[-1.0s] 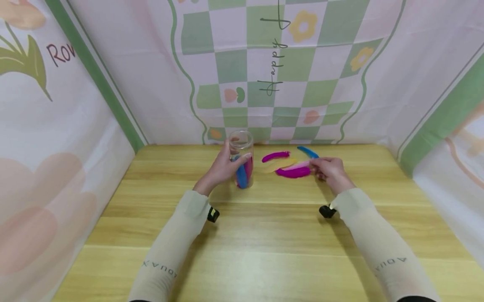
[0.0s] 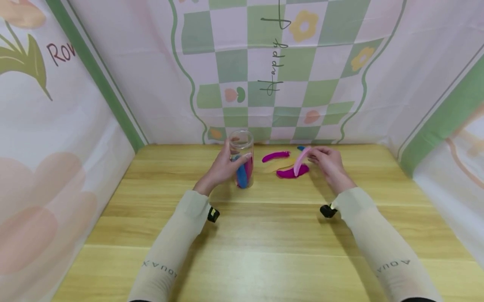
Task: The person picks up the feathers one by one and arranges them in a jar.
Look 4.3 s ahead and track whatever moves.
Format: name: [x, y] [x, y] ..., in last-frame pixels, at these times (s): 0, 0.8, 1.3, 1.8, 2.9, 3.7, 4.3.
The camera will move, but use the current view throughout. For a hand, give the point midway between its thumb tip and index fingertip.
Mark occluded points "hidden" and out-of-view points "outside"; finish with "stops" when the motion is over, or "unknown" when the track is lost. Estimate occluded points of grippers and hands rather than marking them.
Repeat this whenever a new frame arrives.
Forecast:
light pink feather: [299, 160] [298, 156] [299, 153] [297, 149] [285, 140] [271, 130] [262, 128]
right hand: [319, 149] [315, 143] [310, 138] [308, 134] [298, 125] [283, 115] [277, 112]

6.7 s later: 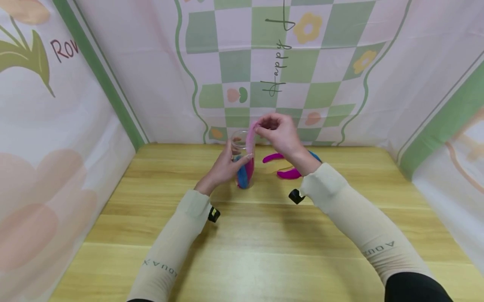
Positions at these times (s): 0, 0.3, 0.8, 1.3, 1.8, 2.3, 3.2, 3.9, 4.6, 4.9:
light pink feather: [250, 139] [246, 140] [243, 147] [241, 175] stops
right hand: [264, 127] [260, 129] [255, 134] [257, 133] [265, 136] [272, 141] [284, 141] [293, 143] [302, 146] [305, 147]

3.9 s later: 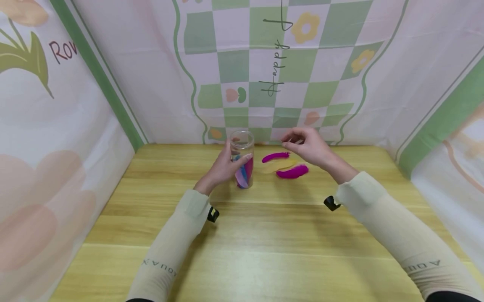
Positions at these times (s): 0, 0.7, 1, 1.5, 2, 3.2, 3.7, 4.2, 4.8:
right hand: [292, 142] [301, 145] [304, 147] [309, 150] [312, 154] [314, 166] [307, 166] [302, 163] [303, 155]

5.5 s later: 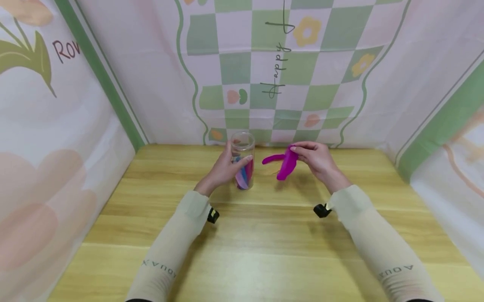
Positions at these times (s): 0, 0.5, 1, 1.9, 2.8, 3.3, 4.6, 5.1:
wide magenta feather: [288, 164] [284, 157] [284, 152] [283, 148] [280, 144] [277, 142] [264, 122] [257, 124]
right hand: [300, 146] [298, 142] [297, 137] [295, 131] [292, 125] [290, 122] [279, 102] [270, 107]

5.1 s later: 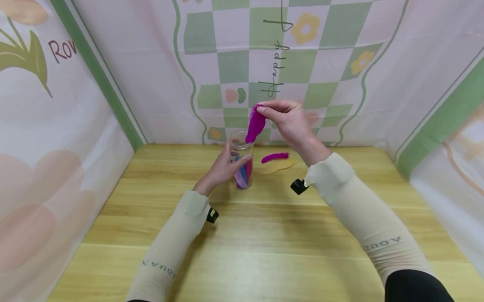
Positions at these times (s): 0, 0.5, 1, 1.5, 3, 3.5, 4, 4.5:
wide magenta feather: [256, 123] [251, 123] [251, 130] [250, 134] [245, 147] [244, 172] stops
right hand: [268, 106] [262, 104] [257, 112] [254, 114] [252, 127] [256, 128] [271, 131] [286, 136]

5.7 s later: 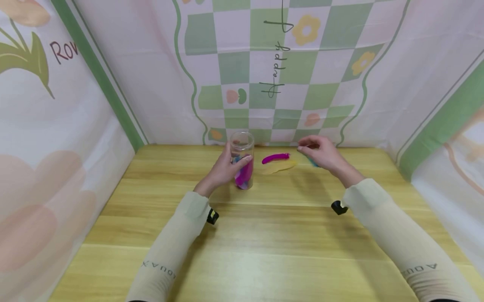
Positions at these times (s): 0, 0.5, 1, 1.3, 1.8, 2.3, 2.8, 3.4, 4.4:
right hand: [308, 145] [316, 149] [323, 153] [326, 156] [327, 161] [328, 165] [327, 166] [328, 166] [329, 157]

